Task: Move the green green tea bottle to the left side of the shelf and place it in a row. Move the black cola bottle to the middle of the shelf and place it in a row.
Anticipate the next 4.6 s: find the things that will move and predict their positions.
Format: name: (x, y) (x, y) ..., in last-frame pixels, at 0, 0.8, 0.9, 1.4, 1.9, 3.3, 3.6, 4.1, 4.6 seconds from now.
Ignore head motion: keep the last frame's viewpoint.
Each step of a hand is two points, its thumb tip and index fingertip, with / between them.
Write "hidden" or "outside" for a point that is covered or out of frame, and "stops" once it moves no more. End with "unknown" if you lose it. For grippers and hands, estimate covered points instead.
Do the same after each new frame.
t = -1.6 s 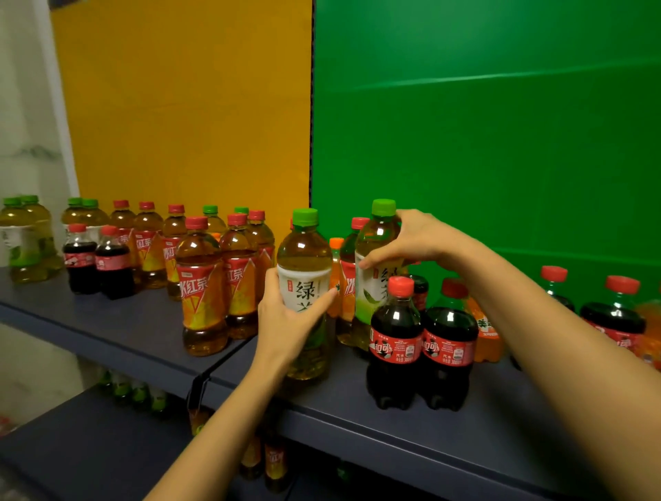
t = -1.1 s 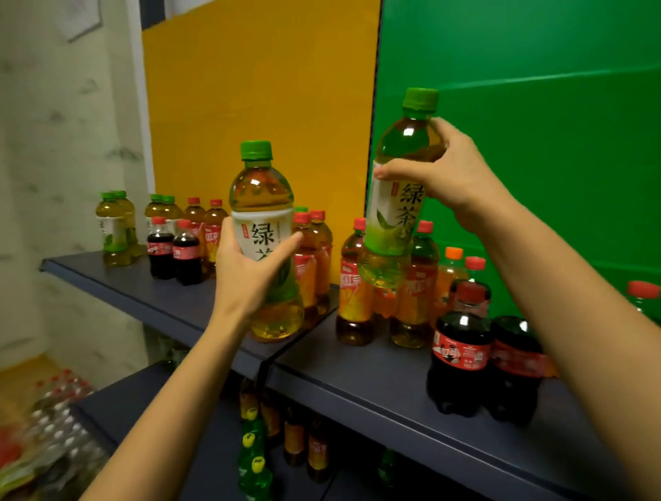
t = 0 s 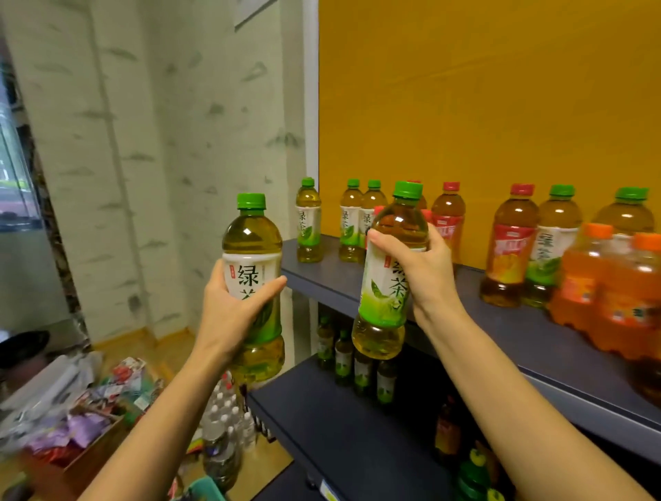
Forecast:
green tea bottle: (253, 289) (248, 220) (253, 218) (272, 214) (280, 214) (286, 216) stops
green tea bottle: (391, 271) (318, 229) (316, 228) (316, 228) stops
small cola bottle: (379, 245) (379, 245) (379, 245) (379, 245) (379, 245) (378, 247) (390, 247) (564, 299) outside
small cola bottle: (410, 249) (410, 249) (410, 249) (410, 249) (410, 249) (425, 261) (453, 281) outside hidden
left hand: (284, 281)/(261, 254) (270, 221)/(254, 211) (274, 219)/(261, 208) (288, 214)/(284, 206) (294, 215)/(290, 206) (393, 248)/(385, 231) (406, 246)/(400, 228) (618, 314)/(591, 268) unknown
right hand: (368, 236)/(386, 219) (295, 206)/(318, 198) (293, 203)/(315, 197) (293, 207)/(327, 202) (289, 205)/(328, 202) (400, 256)/(429, 249) (424, 272)/(459, 264) outside unknown

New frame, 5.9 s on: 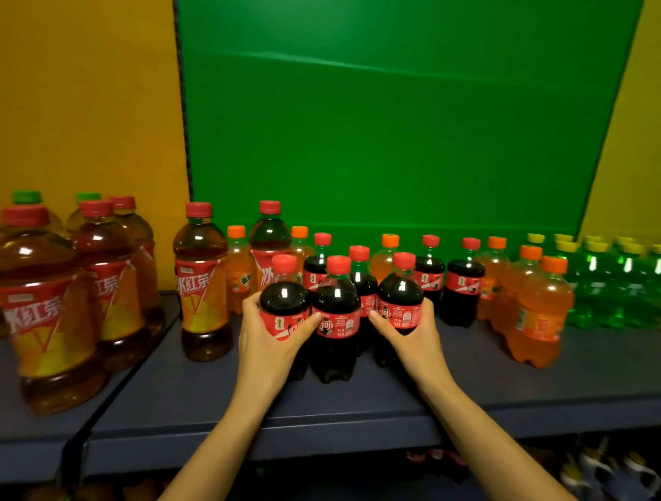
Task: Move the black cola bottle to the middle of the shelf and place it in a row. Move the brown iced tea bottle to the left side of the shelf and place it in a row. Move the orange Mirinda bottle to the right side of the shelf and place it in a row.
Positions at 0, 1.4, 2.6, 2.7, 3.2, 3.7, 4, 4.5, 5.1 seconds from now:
brown iced tea bottle: (202, 281) (205, 282) outside outside outside outside outside stops
brown iced tea bottle: (271, 258) (269, 267) outside outside outside outside stops
orange Mirinda bottle: (41, 286) (41, 286) (41, 286) (41, 286) (41, 286) (41, 286) (41, 286) (41, 286) (64, 277)
orange Mirinda bottle: (70, 296) (70, 296) (70, 296) (70, 296) (70, 296) (70, 296) (70, 296) (70, 296) (53, 311)
left hand: (322, 316)/(278, 286) (236, 267)/(204, 250) outside outside outside outside outside outside outside/(10, 251)
right hand: (369, 315)/(397, 290) (250, 266)/(264, 243) outside outside outside outside outside (9, 294)/(42, 247) outside/(49, 268)

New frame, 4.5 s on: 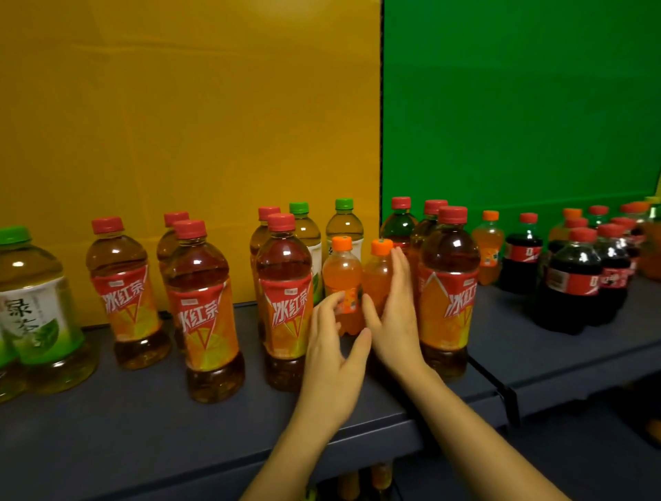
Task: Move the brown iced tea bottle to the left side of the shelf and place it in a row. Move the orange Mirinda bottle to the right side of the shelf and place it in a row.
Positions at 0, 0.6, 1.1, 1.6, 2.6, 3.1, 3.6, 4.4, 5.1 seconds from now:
orange Mirinda bottle: (343, 284) (341, 277) (341, 279) (358, 288) outside outside outside outside outside
orange Mirinda bottle: (378, 284) (376, 304) (439, 358) (593, 375) outside outside outside outside outside
left hand: (369, 325)/(352, 286) (332, 263)/(307, 258) (377, 288)/(323, 275) (393, 293)/(349, 268) outside outside outside outside outside/(656, 227)
right hand: (364, 291)/(393, 245) (347, 306)/(390, 264) (404, 352)/(447, 296) (557, 359)/(614, 310) outside outside outside outside outside

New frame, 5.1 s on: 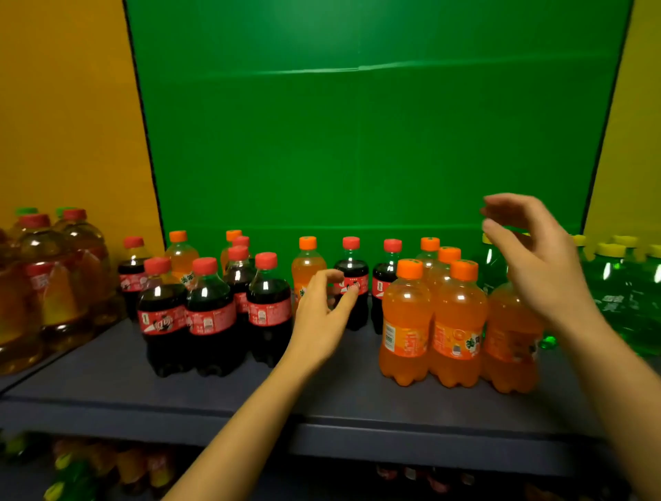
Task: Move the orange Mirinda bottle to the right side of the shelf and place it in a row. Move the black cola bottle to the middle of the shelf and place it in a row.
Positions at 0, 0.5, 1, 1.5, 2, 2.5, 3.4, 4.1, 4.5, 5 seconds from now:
small cola bottle: (351, 282) (351, 282) (352, 284) (339, 239) (216, 153) (41, 260) (66, 305) stops
small cola bottle: (386, 283) (386, 283) (383, 286) (385, 237) (340, 136) (117, 267) (93, 320) (100, 317) stops
left hand: (356, 286)/(349, 273) (366, 258)/(336, 234) (370, 278)/(353, 246) (363, 225)/(338, 208) (243, 123)/(214, 110) (70, 234)/(53, 222) (86, 285)/(81, 265) (74, 218)/(67, 198) (179, 235)/(172, 206) (174, 270)/(189, 245)
right hand: (477, 220)/(479, 197) (381, 249)/(385, 225) (386, 278)/(378, 255) (374, 237)/(377, 220) (322, 107)/(330, 94) (77, 236)/(109, 225) (45, 301)/(104, 268) (75, 208)/(88, 181) (203, 221)/(227, 203) (223, 262)/(230, 248)

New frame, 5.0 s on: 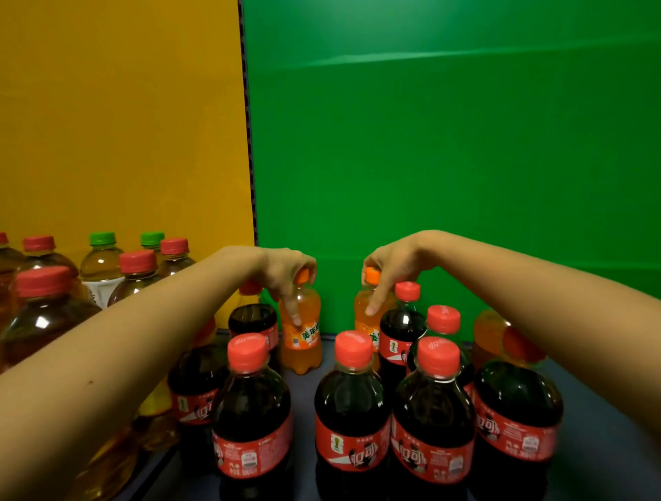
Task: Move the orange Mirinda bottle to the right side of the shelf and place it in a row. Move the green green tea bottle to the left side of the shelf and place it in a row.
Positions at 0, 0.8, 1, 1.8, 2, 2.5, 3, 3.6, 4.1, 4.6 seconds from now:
orange Mirinda bottle: (301, 320) (337, 201) (392, 153) outside outside outside outside outside hidden hidden
orange Mirinda bottle: (372, 313) (414, 190) (508, 128) outside outside (645, 405) outside outside hidden hidden
left hand: (299, 323)/(309, 285) (365, 189)/(339, 154) (435, 123)/(393, 97) outside outside outside/(650, 395) outside/(644, 387) outside outside outside
right hand: (368, 313)/(367, 291) (384, 168)/(411, 161) (480, 80)/(489, 83) outside (627, 371)/(632, 340) (589, 357)/(596, 313) outside (612, 461)/(527, 419) outside outside

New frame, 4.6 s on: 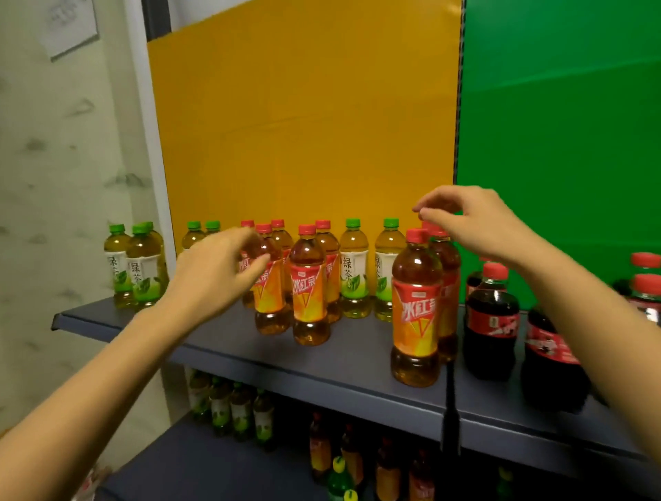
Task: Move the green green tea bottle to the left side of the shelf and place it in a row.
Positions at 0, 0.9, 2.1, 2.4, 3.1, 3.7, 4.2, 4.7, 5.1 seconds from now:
green tea bottle: (353, 268) (353, 268) (345, 187) (314, 141) (138, 169) (151, 269) (168, 275) (174, 269) (174, 267)
green tea bottle: (388, 269) (388, 269) (389, 196) (361, 139) (191, 160) (198, 266) (196, 276) (202, 272) (213, 271)
left hand: (273, 253)/(265, 244) (354, 232)/(366, 216) (352, 165)/(348, 146) (325, 112)/(311, 99) (151, 134)/(153, 126) (165, 243)/(167, 224) (175, 253)/(171, 233) (183, 252)/(164, 232) (182, 264)/(186, 250)
right hand: (418, 208)/(408, 205) (381, 239)/(386, 224) (370, 179)/(391, 165) (336, 113)/(359, 89) (169, 126)/(185, 107) (181, 238)/(205, 221) (175, 257)/(212, 240) (182, 258)/(219, 244) (196, 267)/(211, 256)

